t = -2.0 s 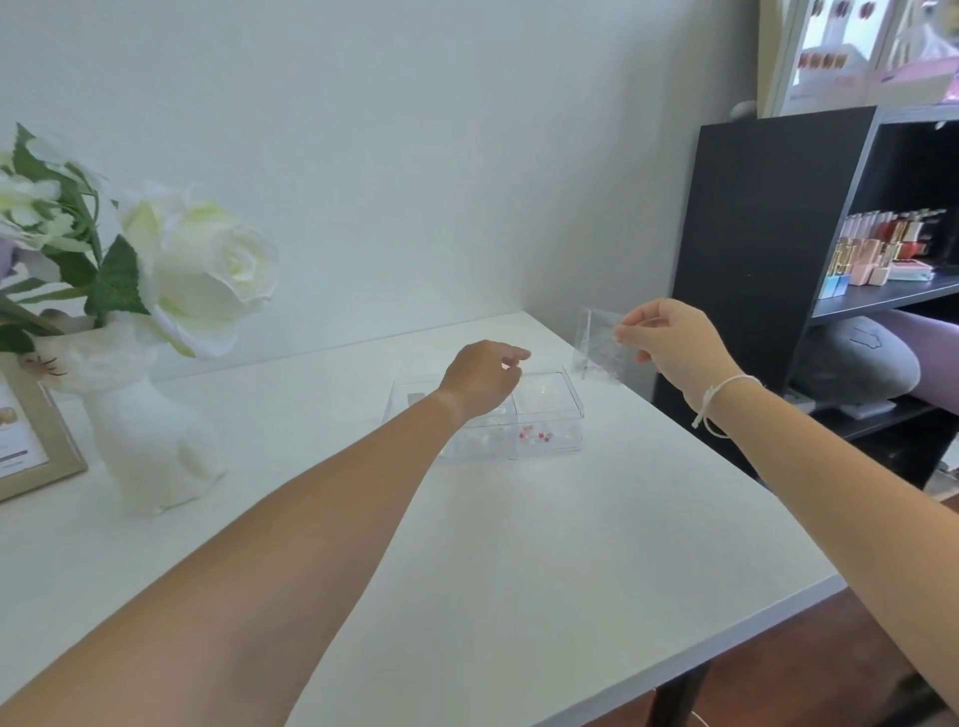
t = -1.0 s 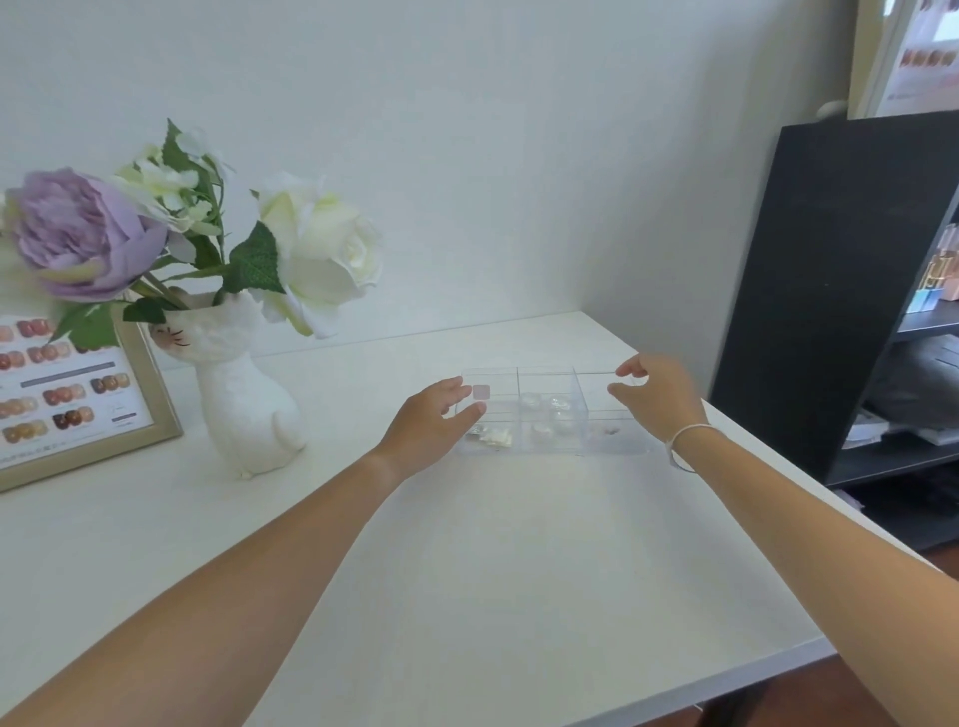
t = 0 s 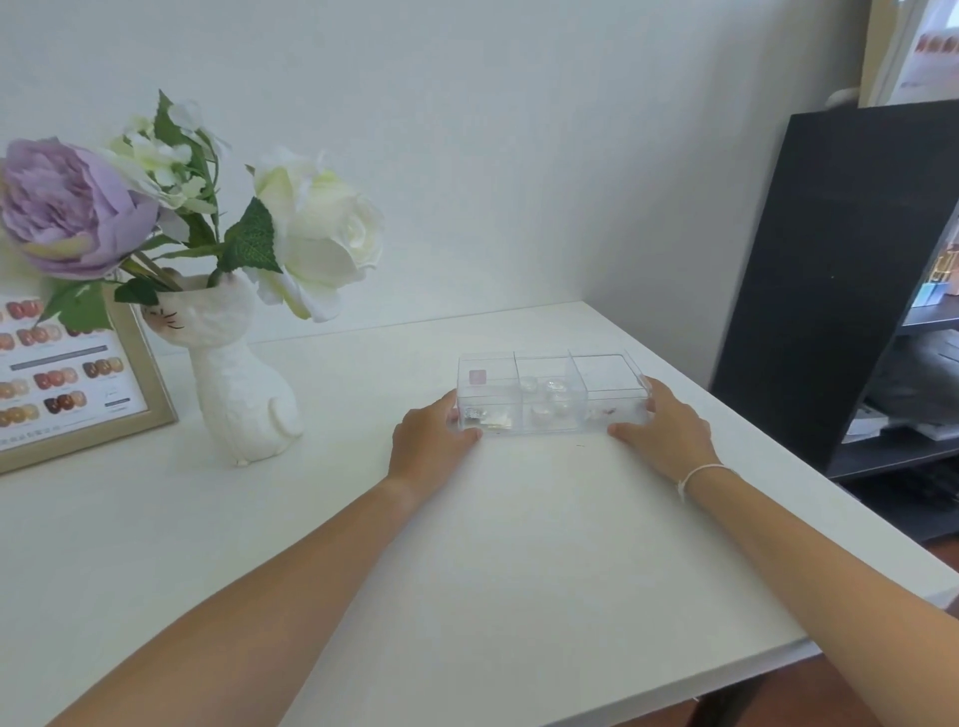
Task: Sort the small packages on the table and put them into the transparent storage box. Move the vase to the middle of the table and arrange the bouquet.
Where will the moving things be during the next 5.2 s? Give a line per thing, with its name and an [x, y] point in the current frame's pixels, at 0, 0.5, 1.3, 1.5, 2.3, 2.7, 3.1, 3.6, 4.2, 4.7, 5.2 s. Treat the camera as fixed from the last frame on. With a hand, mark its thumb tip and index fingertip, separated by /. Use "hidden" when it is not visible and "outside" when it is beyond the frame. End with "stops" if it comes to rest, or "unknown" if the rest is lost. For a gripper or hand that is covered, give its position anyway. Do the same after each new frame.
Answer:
transparent compartment storage box: [551, 394] [532, 361] [526, 342] stops
small clear plastic lid: [607, 373] [576, 340] [567, 319] stops
white cat-shaped vase: [235, 375] [235, 375] [235, 375] [235, 375] [235, 375] [235, 375] [235, 375] [235, 375] [230, 379] [235, 377] [290, 351]
white and purple flower bouquet: [165, 219] [165, 219] [165, 219] [165, 219] [165, 219] [165, 219] [165, 219] [165, 219] [189, 214] [193, 213] [261, 204]
left hand: [473, 431]/[465, 401] [469, 395]/[464, 379] [470, 363]/[453, 343] [470, 363]/[451, 339] [446, 409]/[427, 381] [336, 463]/[333, 428] [187, 478]/[185, 445] [164, 443]/[166, 406] [199, 420]/[206, 377] [211, 417]/[214, 376] [276, 389]/[268, 353]
right hand: [611, 421]/[638, 377] [586, 380]/[605, 344] [574, 354]/[588, 327] [574, 354]/[591, 325] [564, 391]/[584, 356] [464, 434]/[482, 396] [336, 460]/[363, 422] [245, 440]/[286, 394] [236, 419]/[270, 378] [249, 415]/[267, 373] [309, 383]/[312, 347]

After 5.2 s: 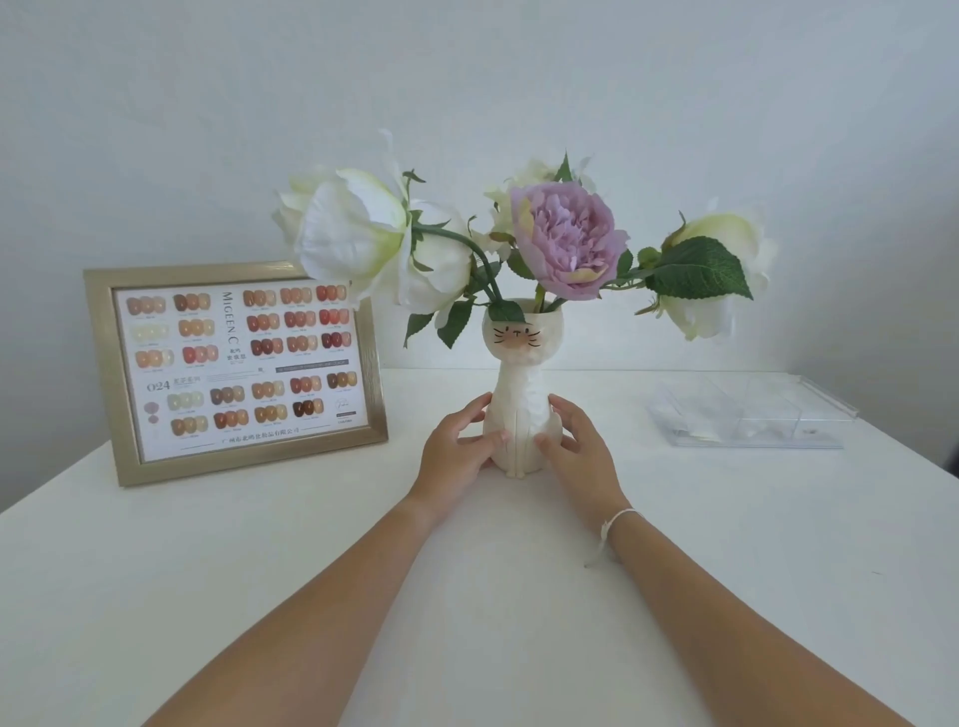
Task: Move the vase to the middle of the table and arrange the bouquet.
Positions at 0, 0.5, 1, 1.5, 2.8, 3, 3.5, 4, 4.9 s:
white cat-shaped vase: [521, 394] [541, 364] [538, 352] stops
white and purple flower bouquet: [529, 246] [550, 229] [544, 225] [546, 224] [569, 219] [569, 219] [580, 216] [590, 220] [584, 227]
left hand: [508, 433]/[498, 393] [534, 395]/[519, 364] [532, 380]/[519, 353] [534, 379]/[519, 353] [485, 284]/[439, 270] [491, 238]/[398, 231] [503, 195]/[445, 171] [525, 184]/[488, 164] [476, 224]/[434, 208]
right hand: [539, 431]/[545, 394] [561, 395]/[558, 366] [558, 380]/[554, 354] [557, 381]/[555, 354] [600, 423]/[602, 391] [608, 434]/[610, 401] [561, 476]/[566, 448] [558, 477]/[564, 455] [646, 347]/[648, 342]

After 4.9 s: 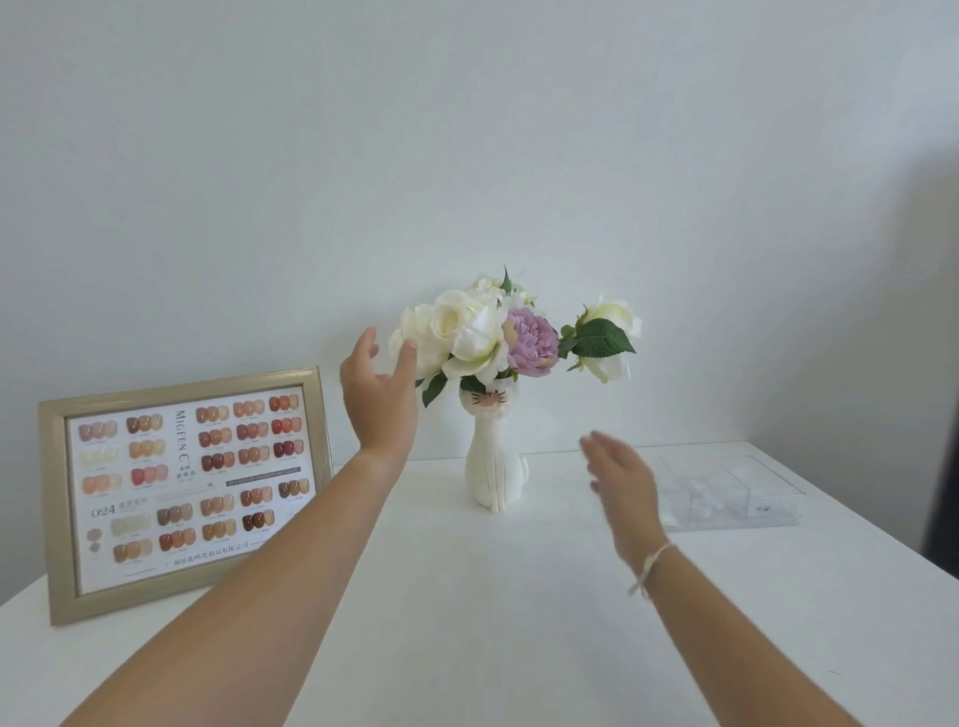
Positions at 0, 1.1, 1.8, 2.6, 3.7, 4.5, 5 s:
white and purple flower bouquet: [509, 334] [494, 335] [492, 333] [489, 336] stops
left hand: [406, 340]/[371, 325] [418, 346]/[407, 333] [436, 327]/[396, 319] [440, 338]/[387, 328] [466, 397]/[472, 390] [485, 420]/[466, 394] [470, 388]/[422, 351]
right hand: [581, 440]/[586, 433] [570, 347]/[570, 339] [522, 362]/[530, 337] [522, 382]/[517, 375] [533, 392]/[527, 389] [536, 392]/[532, 368] [543, 395]/[548, 366]

